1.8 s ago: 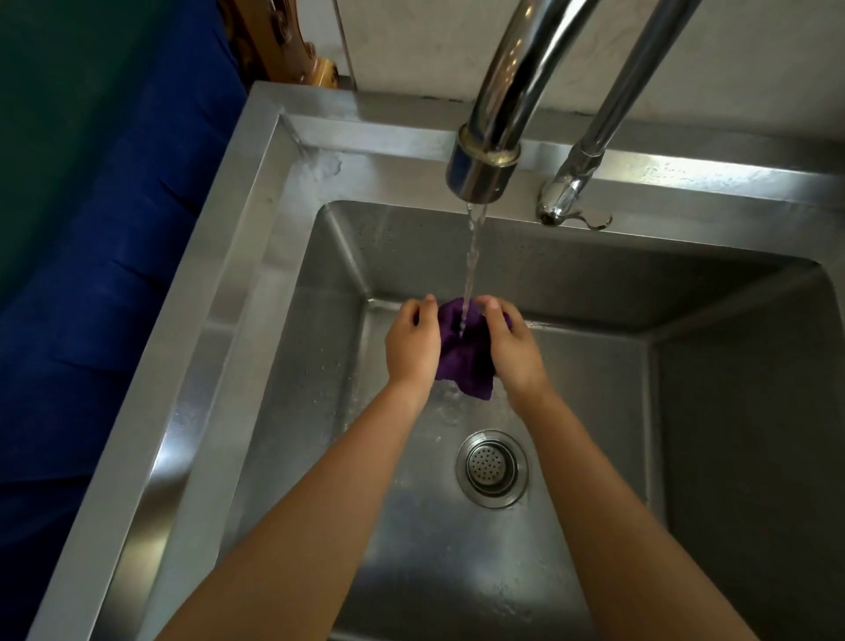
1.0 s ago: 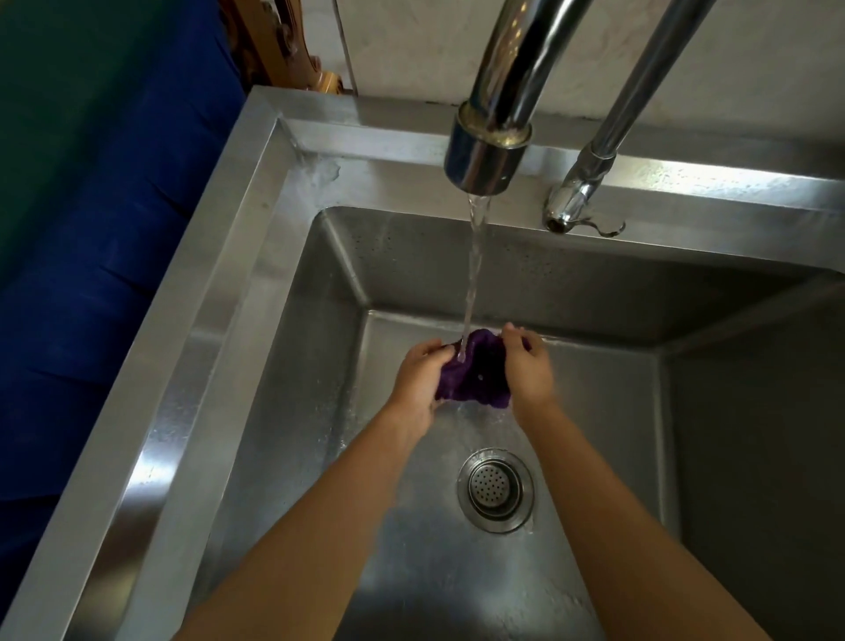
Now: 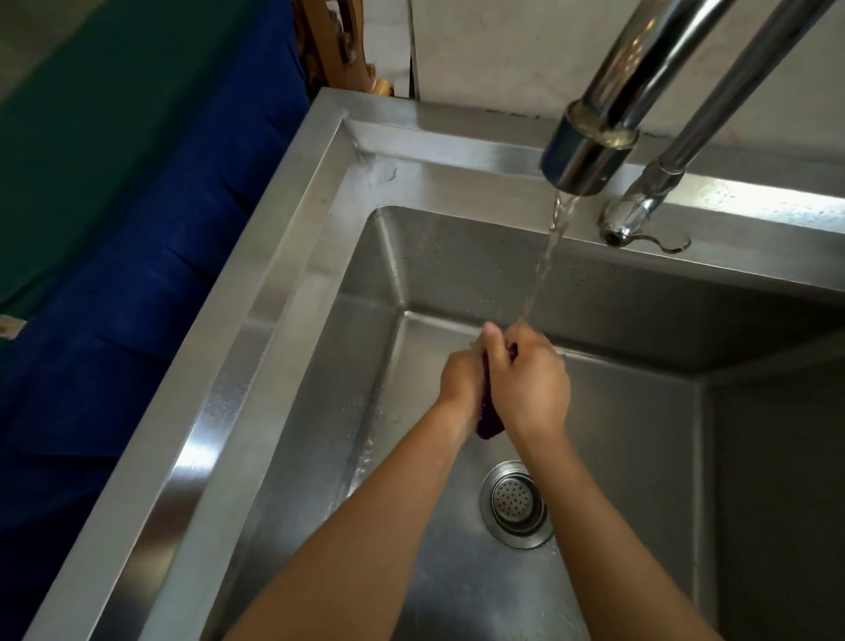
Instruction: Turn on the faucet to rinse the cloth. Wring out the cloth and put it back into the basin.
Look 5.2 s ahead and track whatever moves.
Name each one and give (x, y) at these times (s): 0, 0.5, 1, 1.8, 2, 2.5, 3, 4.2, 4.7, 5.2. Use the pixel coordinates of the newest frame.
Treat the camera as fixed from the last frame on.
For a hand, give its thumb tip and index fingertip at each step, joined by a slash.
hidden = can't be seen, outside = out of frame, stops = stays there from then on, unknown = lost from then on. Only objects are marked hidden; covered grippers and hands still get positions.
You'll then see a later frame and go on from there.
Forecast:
purple cloth: (488, 407) (481, 369) (504, 377) (506, 350) (504, 349) (494, 365) (493, 365) (524, 350) (521, 352) (527, 357)
left hand: (490, 334)/(510, 362) (480, 316)/(490, 349) (481, 330)/(500, 354) (524, 306)/(523, 316) (502, 301)/(514, 288) (472, 305)/(496, 358) (482, 309)/(506, 338) (511, 293)/(521, 317) (507, 295)/(520, 317) (508, 299)/(531, 321)
right hand: (492, 324)/(497, 344) (498, 337)/(492, 341) (529, 312)/(520, 335) (533, 319)/(504, 322) (525, 306)/(516, 301) (512, 306)/(507, 337) (509, 321)/(508, 339) (684, 200)/(647, 234) (682, 225)/(654, 248) (676, 266)/(613, 285)

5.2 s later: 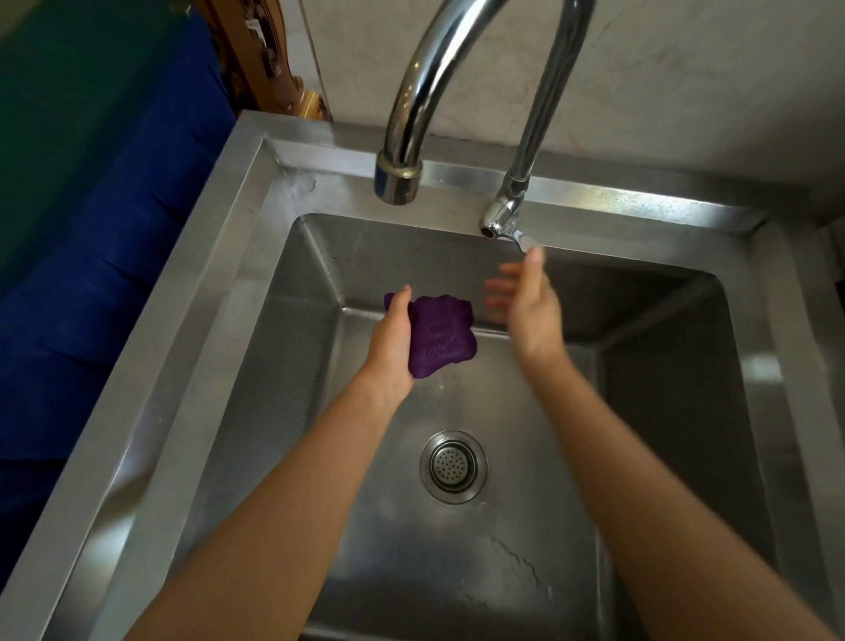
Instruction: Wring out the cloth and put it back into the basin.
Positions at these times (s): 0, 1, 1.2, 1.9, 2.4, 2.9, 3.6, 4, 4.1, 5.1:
purple cloth: (437, 333) (425, 356) (418, 345) (440, 349) (438, 335) (426, 332) (442, 305) (435, 305) (435, 308) (426, 339)
left hand: (417, 286)/(438, 303) (389, 312)/(411, 340) (399, 313)/(412, 334) (409, 299)/(431, 340) (415, 288)/(438, 326) (424, 305)/(436, 318) (414, 264)/(438, 299) (409, 262)/(420, 312) (411, 264)/(423, 311) (416, 321)/(429, 331)
right hand: (529, 250)/(495, 269) (425, 311)/(438, 332) (421, 329)/(417, 292) (451, 304)/(449, 340) (454, 290)/(457, 309) (407, 344)/(397, 282) (455, 247)/(452, 289) (452, 260)/(443, 302) (453, 259)/(444, 301) (422, 310)/(421, 306)

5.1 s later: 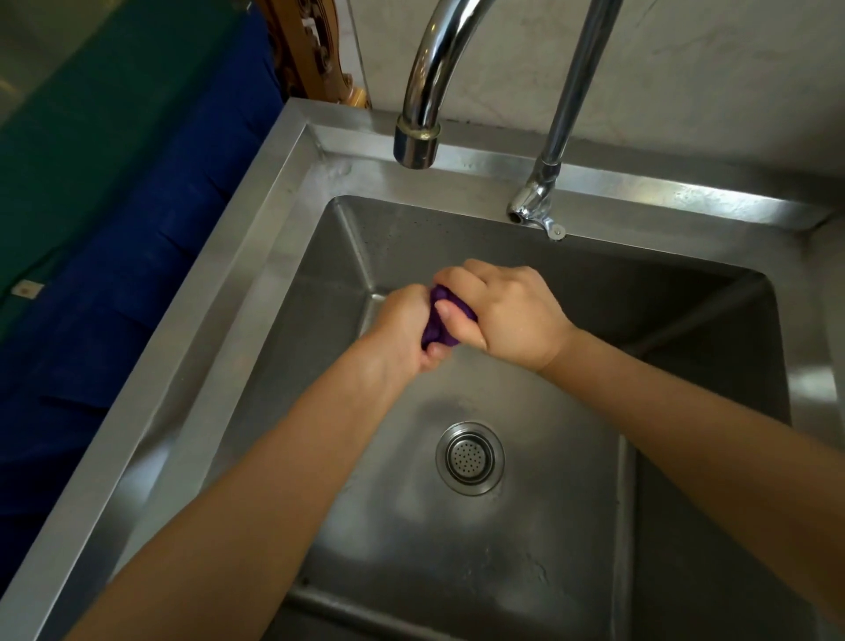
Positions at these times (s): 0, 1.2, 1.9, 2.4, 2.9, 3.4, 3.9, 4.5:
purple cloth: (442, 317) (466, 306) (503, 307) (521, 331) (547, 361) (754, 360) hidden hidden
left hand: (436, 301)/(447, 310) (442, 242)/(450, 308) (479, 240)/(475, 292) (513, 289)/(521, 323) (502, 300)/(525, 348) (738, 318)/(745, 315) unknown
right hand: (437, 282)/(440, 284) (492, 275)/(479, 307) (517, 296)/(497, 313) (551, 266)/(542, 308) (563, 340)/(559, 353) outside unknown

